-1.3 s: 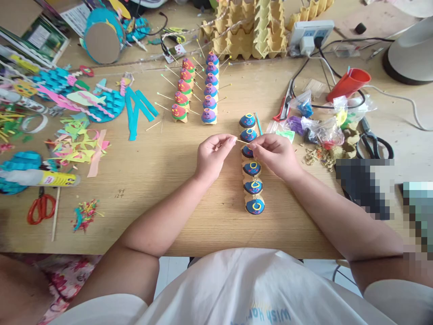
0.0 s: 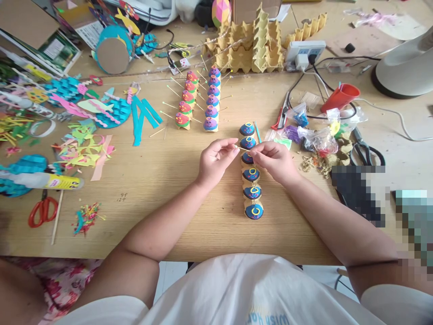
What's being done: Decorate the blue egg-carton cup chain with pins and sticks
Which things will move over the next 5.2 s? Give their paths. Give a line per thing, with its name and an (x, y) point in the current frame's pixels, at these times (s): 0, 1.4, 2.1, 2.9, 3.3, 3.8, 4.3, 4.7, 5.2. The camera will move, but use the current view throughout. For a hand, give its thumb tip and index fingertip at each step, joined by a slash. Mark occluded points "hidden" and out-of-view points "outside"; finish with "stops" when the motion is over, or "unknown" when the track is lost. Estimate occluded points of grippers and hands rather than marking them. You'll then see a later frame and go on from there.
blue egg-carton cup chain: (251, 172) (251, 172) (251, 172) (250, 182) stops
yellow-tipped toothpick: (244, 150) (244, 151) (234, 140) (233, 141) (232, 140) (232, 139) (234, 134) stops
left hand: (239, 149)/(236, 140) (242, 150)/(238, 149) (229, 137)/(222, 141) (231, 138)/(224, 141) (229, 136)/(223, 140) (224, 136)/(219, 138) (233, 129)/(227, 130) stops
right hand: (248, 153)/(251, 156) (245, 157)/(246, 157) (271, 127)/(272, 134) (254, 143)/(253, 144) (255, 144)/(255, 131) (252, 144)/(254, 126) (250, 144)/(247, 131) (250, 145)/(247, 132) (250, 144)/(246, 135)

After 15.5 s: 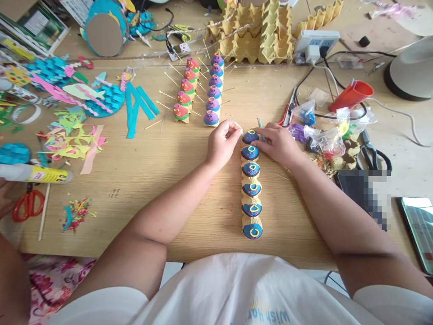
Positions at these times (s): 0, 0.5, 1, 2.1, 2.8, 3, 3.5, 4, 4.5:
left hand: (240, 130)/(238, 131) (240, 130)/(239, 132) (240, 130)/(239, 132) (240, 132)/(238, 128) (224, 123)/(217, 117) (230, 127)/(223, 120) (255, 145)/(250, 138) (229, 133)/(230, 133) (223, 131)/(228, 138)

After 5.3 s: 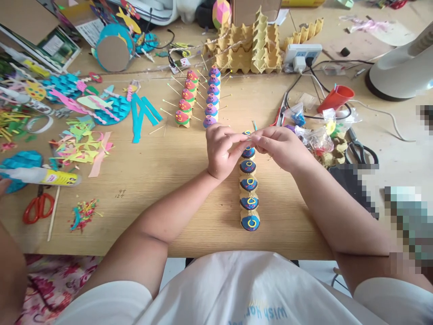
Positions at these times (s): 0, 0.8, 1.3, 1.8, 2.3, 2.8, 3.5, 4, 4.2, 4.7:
yellow-tipped toothpick: (249, 136) (256, 132) (255, 129) (243, 149) (240, 148) (235, 144) (242, 147) (243, 147) (243, 147) (247, 152)
left hand: (248, 141)/(244, 138) (245, 138)/(241, 139) (237, 126)/(239, 123) (244, 148)/(240, 150) (240, 154)/(235, 156) (237, 150)/(231, 150) (241, 155)/(234, 153) (239, 147)/(233, 150) (240, 149)/(233, 148) (248, 157)/(244, 157)
right hand: (248, 138)/(251, 145) (250, 128)/(256, 138) (254, 131)/(257, 136) (246, 134)/(244, 140) (247, 144)/(249, 142) (263, 126)/(262, 141) (253, 141)/(253, 148) (253, 138)/(253, 143) (251, 140)/(252, 143) (243, 146)/(251, 148)

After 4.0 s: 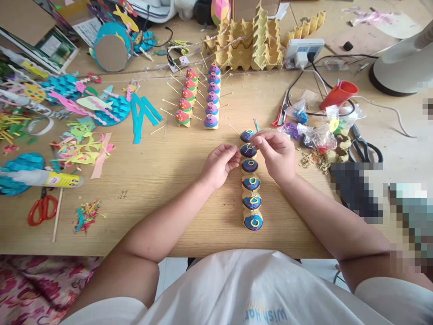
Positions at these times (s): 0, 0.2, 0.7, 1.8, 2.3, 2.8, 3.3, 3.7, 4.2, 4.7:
left hand: (241, 146)/(235, 150) (242, 148)/(235, 147) (250, 157)/(246, 156) (242, 150)/(239, 151) (243, 151)/(240, 153) stops
right hand: (255, 137)/(255, 142) (253, 139)/(254, 142) (245, 146)/(253, 147) (257, 136)/(260, 138) (262, 131)/(262, 143) (259, 132)/(256, 142) (259, 133)/(259, 140) (259, 134)/(259, 140) (260, 131)/(258, 142) (256, 136)/(256, 141)

